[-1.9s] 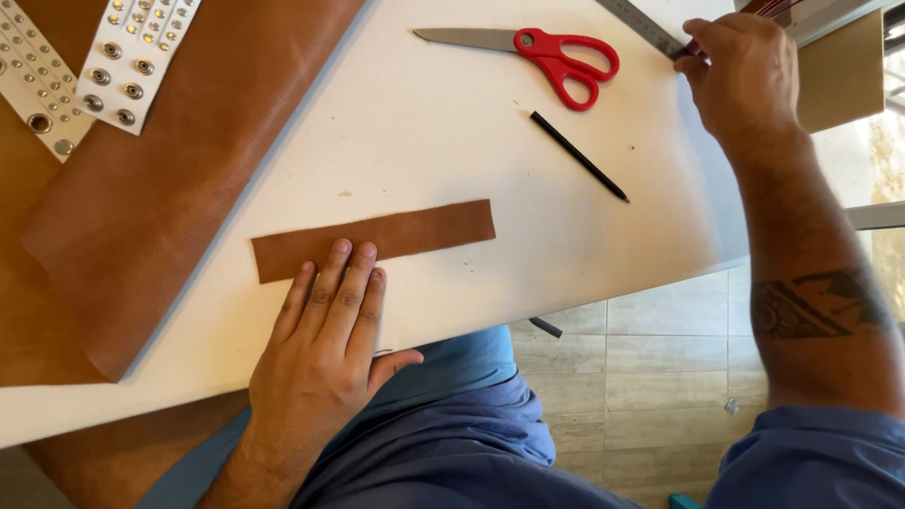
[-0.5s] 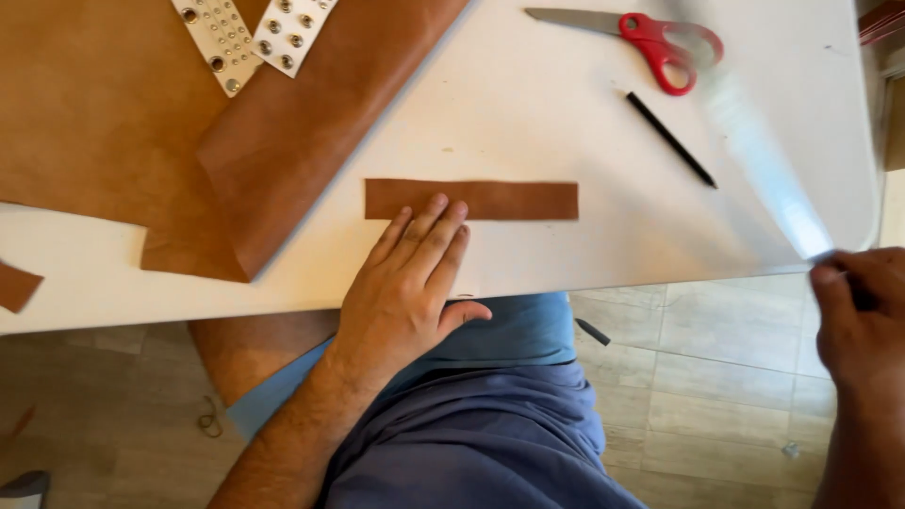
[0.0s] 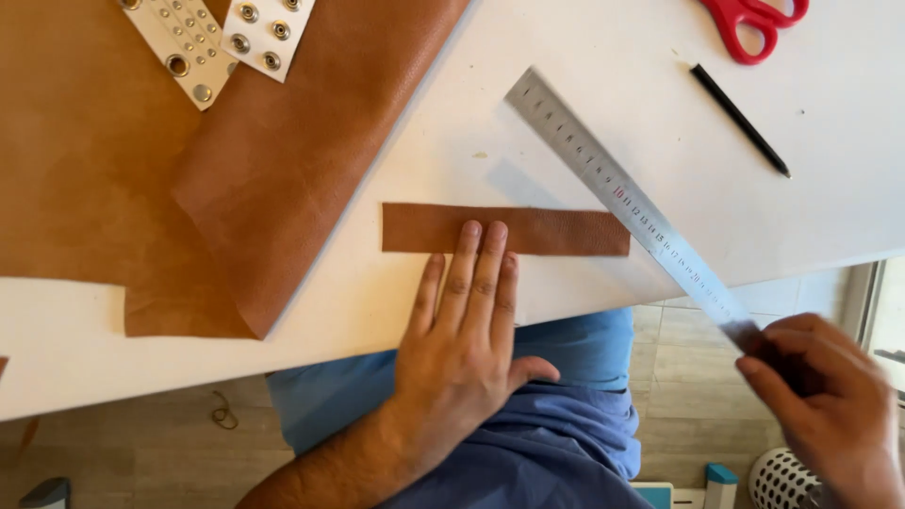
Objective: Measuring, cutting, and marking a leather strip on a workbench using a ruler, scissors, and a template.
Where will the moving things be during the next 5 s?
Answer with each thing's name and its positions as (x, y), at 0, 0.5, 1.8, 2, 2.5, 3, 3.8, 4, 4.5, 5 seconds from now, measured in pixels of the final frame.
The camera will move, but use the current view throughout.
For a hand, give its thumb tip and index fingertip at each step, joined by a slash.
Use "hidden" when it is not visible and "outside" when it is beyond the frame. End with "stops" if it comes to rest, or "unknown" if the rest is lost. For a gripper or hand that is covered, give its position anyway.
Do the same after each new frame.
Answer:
steel ruler: (653, 233) (624, 228) (642, 171) (648, 152) (655, 151) (660, 154) (655, 195) (656, 193) (650, 201) (648, 204)
brown leather strip: (506, 229) (539, 175) (540, 188) (544, 197) stops
white studded cuff with snaps: (266, 34) (266, 34) (266, 34) (266, 34) hidden hidden outside (596, 81) (530, 154) (521, 154)
left hand: (576, 371)/(511, 251) (561, 306)/(510, 194) (445, 179)/(448, 182) (451, 177)/(454, 178) (448, 185)/(457, 187) (451, 182)/(460, 186) outside (599, 67)/(659, 30) (511, 139)/(546, 109) (504, 126)/(510, 98)
right hand: (742, 360)/(759, 343) (711, 385)/(703, 360) (758, 246)/(756, 189) (751, 221)/(762, 191) (762, 203)/(774, 193) (763, 206)/(779, 195) (766, 213)/(779, 195) (767, 208)/(780, 189) (763, 217)/(775, 196) (761, 218)/(778, 200)

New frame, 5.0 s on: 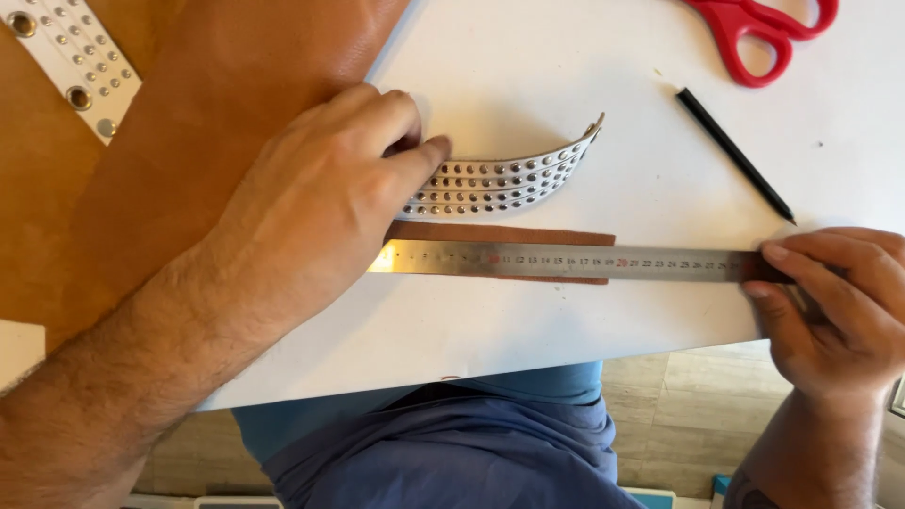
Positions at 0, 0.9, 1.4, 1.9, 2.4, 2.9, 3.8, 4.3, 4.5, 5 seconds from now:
steel ruler: (597, 262) (629, 244) (629, 244) (629, 244) (629, 244) (629, 244) (629, 244) (629, 244) (635, 253) (635, 255)
left hand: (425, 170)/(436, 136) (391, 195)/(392, 195) (393, 179)/(399, 163) (385, 184)/(392, 183) (316, 162)/(363, 166) (321, 170)/(349, 164) (335, 165)/(358, 167) (349, 181)/(365, 169) (387, 218)/(380, 202) (399, 219)/(385, 217)
right hand: (749, 271)/(771, 252) (801, 307)/(828, 260) (584, 125)/(578, 108) (573, 185)/(568, 163) (575, 184)/(569, 170) (573, 189)/(568, 167) (574, 181)/(569, 167) (645, 275)/(650, 218) (678, 287)/(702, 241) (695, 259)/(707, 250)

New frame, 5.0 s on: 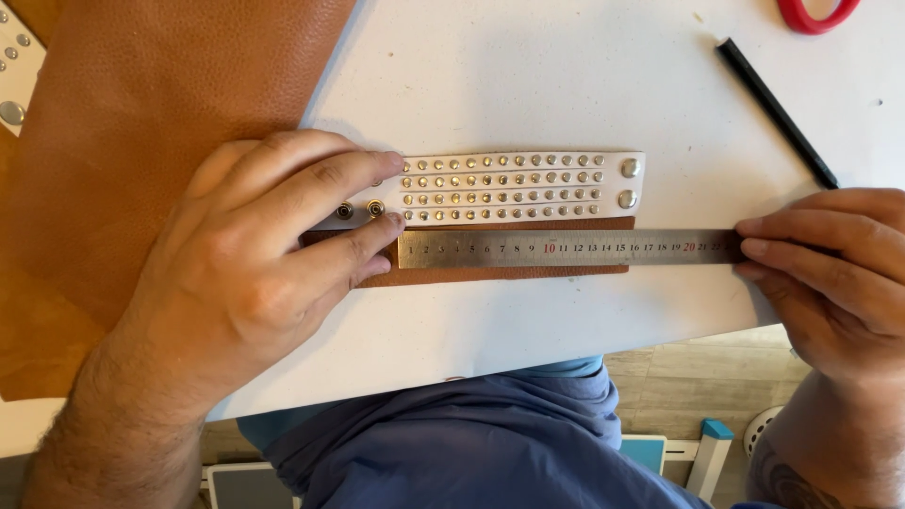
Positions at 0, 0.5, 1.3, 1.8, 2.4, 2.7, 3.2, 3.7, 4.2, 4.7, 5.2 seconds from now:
steel ruler: (662, 246) (678, 243) (667, 245) (671, 242) stops
left hand: (394, 228)/(377, 227) (394, 222)/(370, 227) (408, 243)/(365, 267) (408, 243)/(369, 272) (410, 241)/(388, 266) (415, 243)/(380, 276) (416, 242)/(386, 273) (409, 241)/(380, 275) (412, 277)/(404, 287) (447, 314)/(418, 266) (443, 308)/(415, 265)
right hand: (732, 252)/(748, 242) (765, 243)/(765, 243) (754, 257)/(766, 245) (770, 243)/(783, 246) (767, 233)/(776, 245) (768, 236)/(777, 243) (771, 229)/(777, 238) (773, 237)/(781, 243) stops

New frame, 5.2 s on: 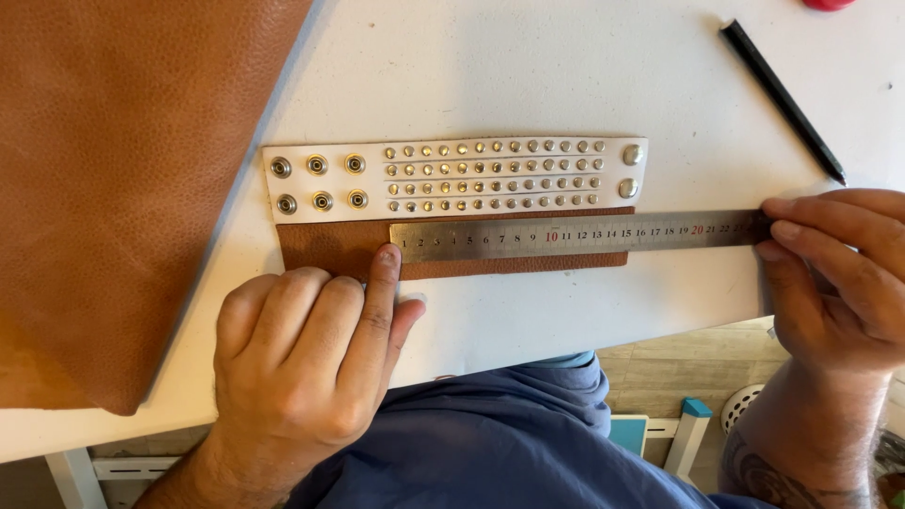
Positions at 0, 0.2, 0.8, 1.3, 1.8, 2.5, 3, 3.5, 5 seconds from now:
steel ruler: (669, 230) (670, 229) (675, 229) (677, 228) (668, 220) (644, 218) (632, 229) (646, 224) (645, 223)
left hand: (422, 305)/(391, 258) (422, 306)/(391, 256) (436, 303)/(406, 247) (432, 297)/(406, 251) (430, 302)/(406, 249) (425, 293)/(398, 246) (425, 298)/(396, 248) (430, 294)/(399, 249) (429, 293)/(401, 241)
right hand: (770, 228)/(778, 236) (770, 227)/(781, 234) (769, 226)/(780, 234) (725, 272)/(730, 254) (688, 232)/(712, 213) (663, 241)/(695, 201) (666, 236)/(690, 201) (678, 236)/(701, 202) (644, 224)/(661, 222)

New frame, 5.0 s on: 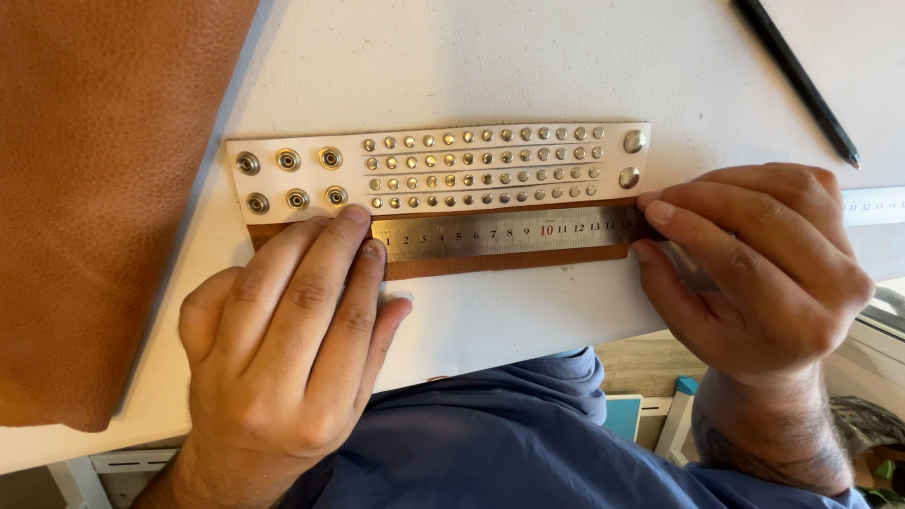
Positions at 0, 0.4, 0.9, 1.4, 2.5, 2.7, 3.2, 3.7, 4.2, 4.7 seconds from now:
steel ruler: (643, 222) (639, 221) (637, 222) (641, 223) (645, 223) (647, 222) (666, 224) (659, 226) (655, 223) (637, 224)
black pen: (797, 79) (797, 79) (797, 79) (797, 79) (797, 79) (797, 79) (797, 79) (867, 127) (700, 228) (653, 253)
right hand: (642, 220)/(660, 217) (643, 218)/(657, 217) (641, 221)/(657, 217) (641, 220)/(656, 215) (644, 219)/(659, 218) (640, 221)/(659, 218) (809, 135)/(833, 94) (871, 142)/(850, 118) (732, 195)/(709, 190) (678, 222)/(663, 213)

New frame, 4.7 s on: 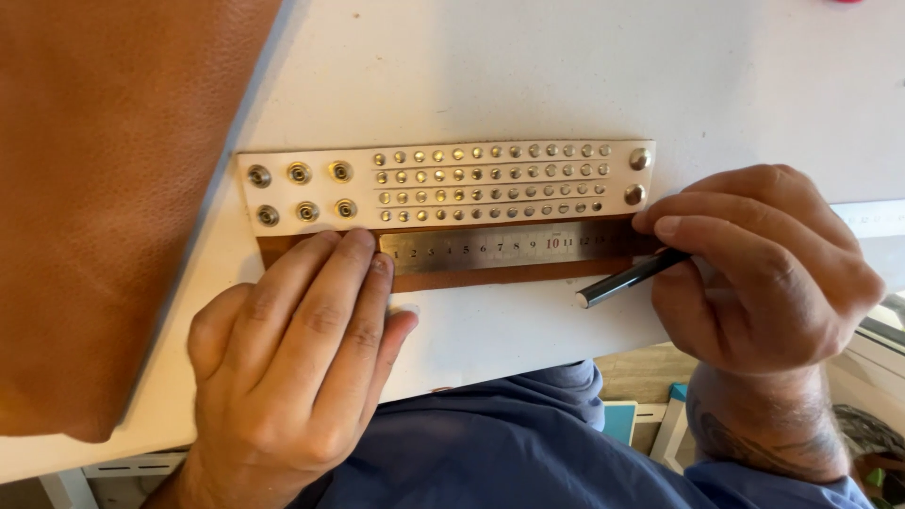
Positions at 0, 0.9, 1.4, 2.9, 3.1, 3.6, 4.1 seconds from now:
steel ruler: (643, 238) (658, 240) (624, 235) (576, 236) stops
black pen: (658, 264) (831, 266) (457, 68) (455, 88) (451, 101) stops
left hand: (415, 314)/(386, 263) (405, 325)/(378, 264) (394, 318)/(369, 265) stops
right hand: (682, 235)/(668, 225) (776, 213)/(753, 205) (377, 202)/(385, 175) (355, 227)/(371, 194) stops

